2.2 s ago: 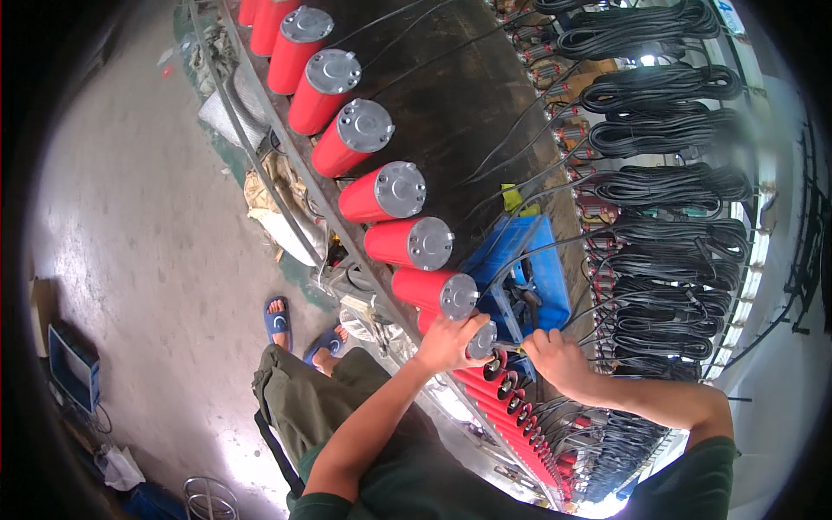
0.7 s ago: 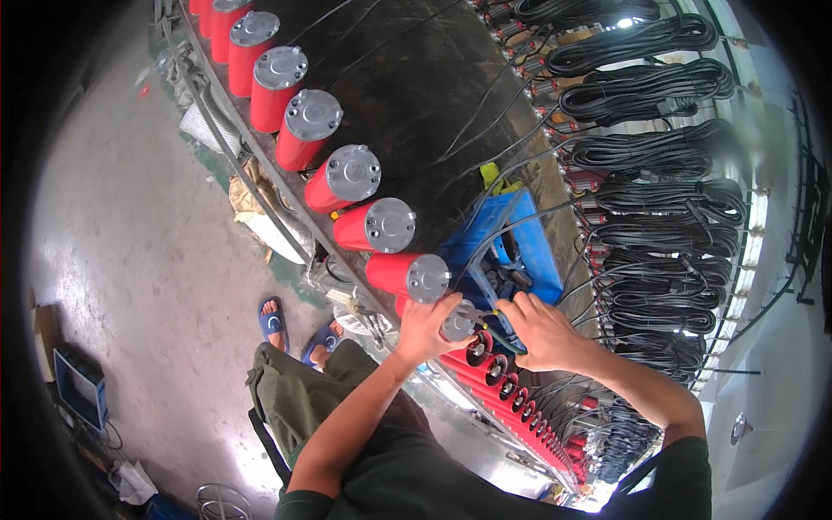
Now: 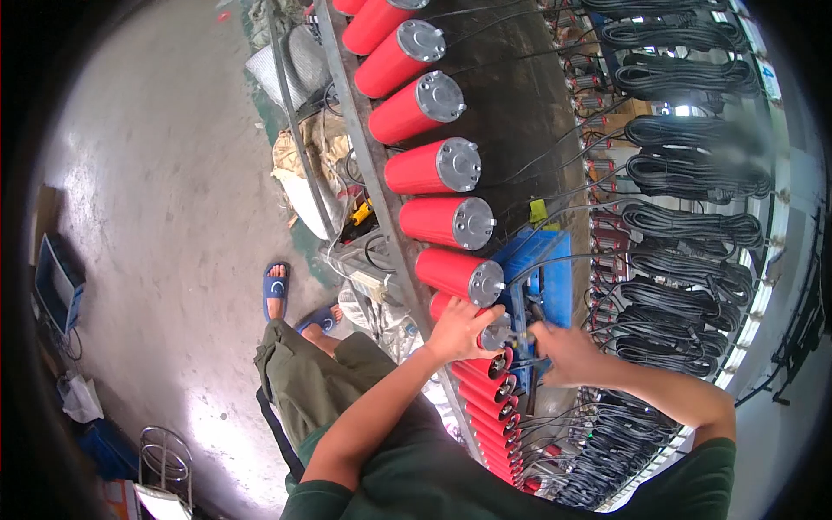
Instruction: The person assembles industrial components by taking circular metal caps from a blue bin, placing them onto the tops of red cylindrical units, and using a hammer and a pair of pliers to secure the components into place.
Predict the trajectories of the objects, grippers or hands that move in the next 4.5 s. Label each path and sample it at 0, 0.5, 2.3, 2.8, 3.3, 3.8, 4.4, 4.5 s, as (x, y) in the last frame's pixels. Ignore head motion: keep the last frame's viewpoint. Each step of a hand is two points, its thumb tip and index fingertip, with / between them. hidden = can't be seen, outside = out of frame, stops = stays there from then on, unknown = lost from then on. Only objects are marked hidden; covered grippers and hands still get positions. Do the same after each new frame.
green-handled pliers: (526, 341) (517, 349) (522, 330) (525, 347) (522, 357) (512, 355) (546, 354) (557, 361)
left hand: (498, 354)/(502, 310) (501, 352)/(505, 309) (500, 353)/(503, 307) (498, 354)/(502, 310) (497, 352)/(501, 309) (493, 357)/(500, 311) (461, 316)/(469, 298) (456, 309)/(466, 293)
right hand: (551, 351)/(534, 329) (534, 389)/(526, 369) (548, 354)/(544, 331) (524, 383)/(511, 370) (523, 383)/(521, 376) (514, 373)/(502, 371) (530, 376)/(543, 360) (538, 379)/(554, 366)

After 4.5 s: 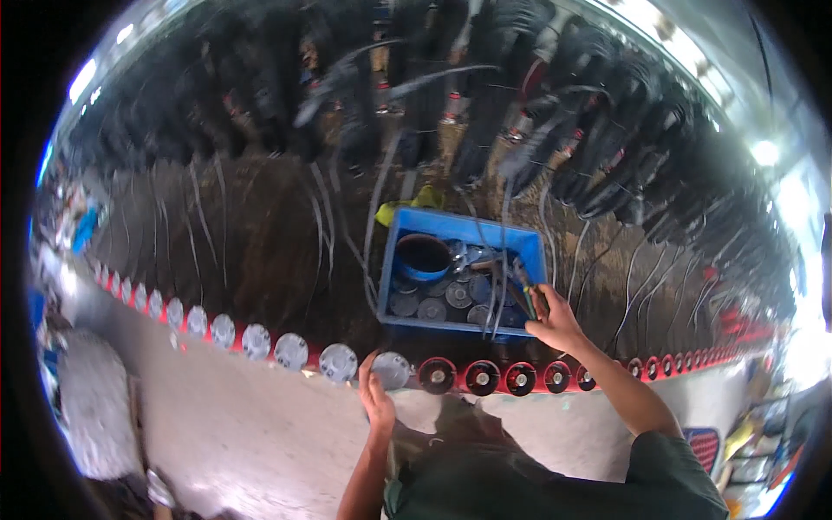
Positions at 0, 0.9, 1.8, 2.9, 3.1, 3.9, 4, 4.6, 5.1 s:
round metal cap: hidden hidden (444, 315) (433, 356) (449, 368) (391, 374) (381, 401) (387, 490) (382, 439)
left hand: (372, 375)/(376, 355) (428, 322)/(424, 312) (453, 329)/(442, 301) (399, 345)/(424, 324) (453, 385)/(443, 339) (420, 387)/(363, 356) (409, 413)/(351, 383) (393, 497)/(361, 483) (376, 447)/(359, 420)
right hand: (525, 324)/(531, 293) (474, 276)/(481, 256) (430, 259)/(433, 253) (449, 339)/(450, 334) (458, 351)/(462, 346) (419, 341)/(419, 341) (403, 271)/(404, 269) (422, 230)/(420, 226) (426, 238)/(428, 237)

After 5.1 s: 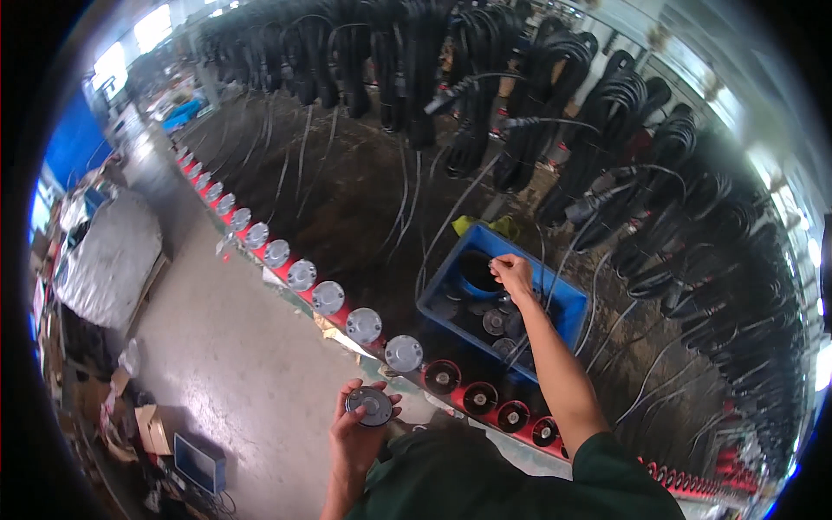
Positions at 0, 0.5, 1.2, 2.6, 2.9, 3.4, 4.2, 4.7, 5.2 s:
round metal cap: (369, 406) (383, 408) (390, 413) (449, 382) stops
left hand: (361, 409)/(359, 380) (376, 407)/(378, 385) (385, 411)/(387, 389) (448, 410)/(425, 369) (451, 402)/(426, 361) (452, 401)/(432, 360) (449, 400)/(438, 370) (449, 402)/(444, 376) (450, 402)/(446, 377)
right hand: (491, 262)/(494, 262) (453, 381)/(454, 364) (448, 388)/(447, 370) (466, 385)/(469, 374) (458, 382)/(460, 373) (468, 378)/(466, 369) (464, 387)/(460, 369) stops

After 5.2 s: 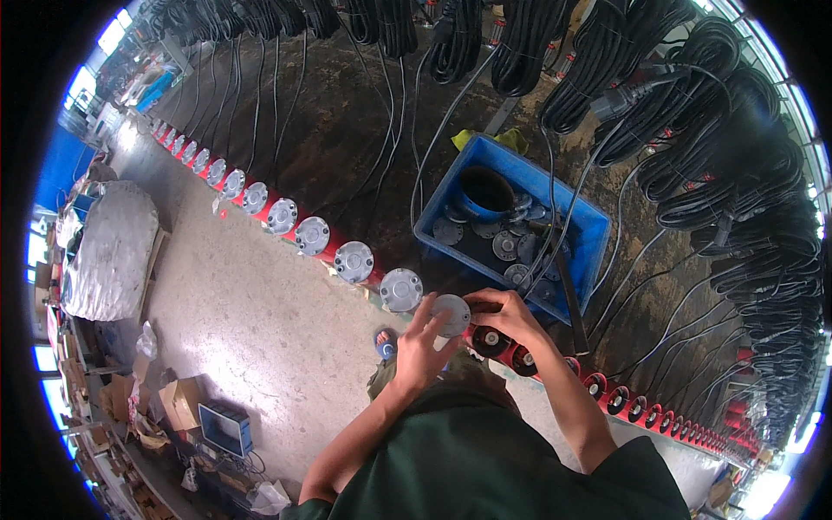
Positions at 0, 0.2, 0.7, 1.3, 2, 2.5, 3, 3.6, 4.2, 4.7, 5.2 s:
hammer with dark handle: (568, 283) (568, 283) (568, 283) (568, 283) (568, 283) (575, 298) (583, 303) (499, 339) (484, 338) stops
left hand: (457, 340)/(450, 312) (456, 341)/(450, 313) (457, 340)/(450, 311) (455, 336)/(449, 310) (454, 338)/(449, 313) (468, 335)/(446, 294) (464, 330)/(445, 299) stops
right hand: (472, 320)/(465, 301) (471, 320)/(465, 300) (472, 320)/(465, 301) (472, 320)/(465, 299) (508, 285)/(505, 278) (559, 262)/(562, 260) (583, 272)/(566, 271) (497, 360)/(511, 354) (486, 356)/(501, 354) stops

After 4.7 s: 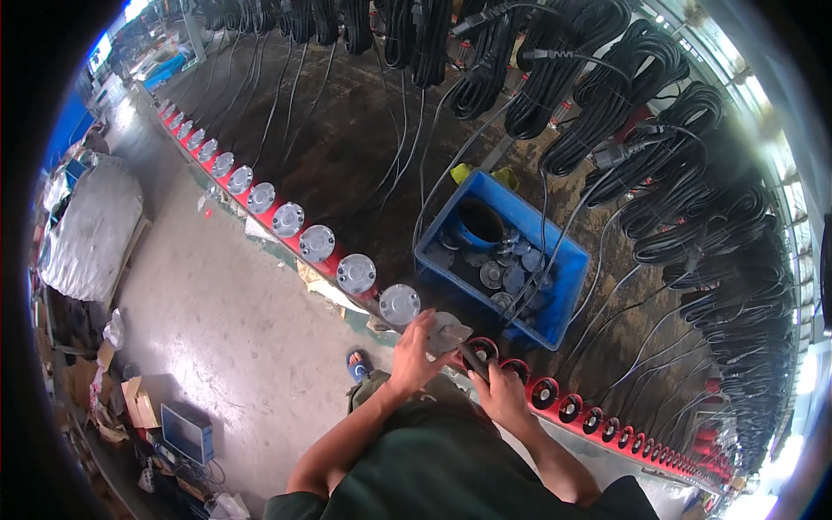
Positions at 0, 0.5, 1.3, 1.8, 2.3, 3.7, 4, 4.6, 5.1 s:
left hand: (452, 352)/(432, 320) (452, 354)/(431, 317) (452, 354)/(432, 318) (452, 355)/(430, 313) (467, 352)/(434, 307) stops

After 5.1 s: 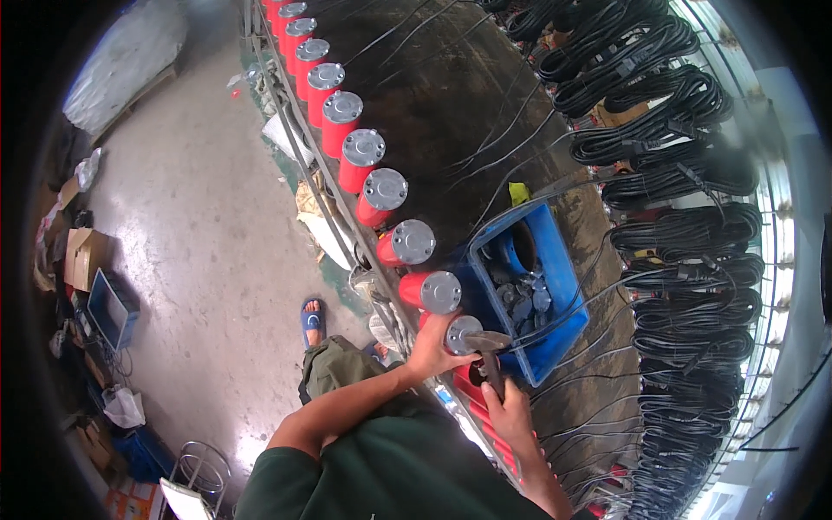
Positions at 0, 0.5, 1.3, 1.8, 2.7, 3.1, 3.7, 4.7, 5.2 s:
green-handled pliers: hidden hidden hidden hidden (568, 348) (555, 373) (506, 360) (506, 371) (509, 355)
hammer with dark handle: (491, 364) (500, 367) (557, 332) (553, 326) stops
left hand: (474, 359)/(461, 310) (474, 356)/(461, 311) (452, 347)/(447, 303) (438, 336)/(435, 297) (467, 350)/(468, 310) (520, 405)/(510, 402) (459, 348)/(427, 321) (472, 355)/(450, 314) (473, 355)/(449, 313)
right hand: (485, 386)/(492, 386) (487, 387)/(493, 387) (540, 339)/(547, 336) (500, 336)/(502, 333) (576, 361)/(573, 366) (559, 395)/(550, 386) (522, 383)/(525, 353) (519, 397)/(526, 380) (523, 387)/(524, 374)

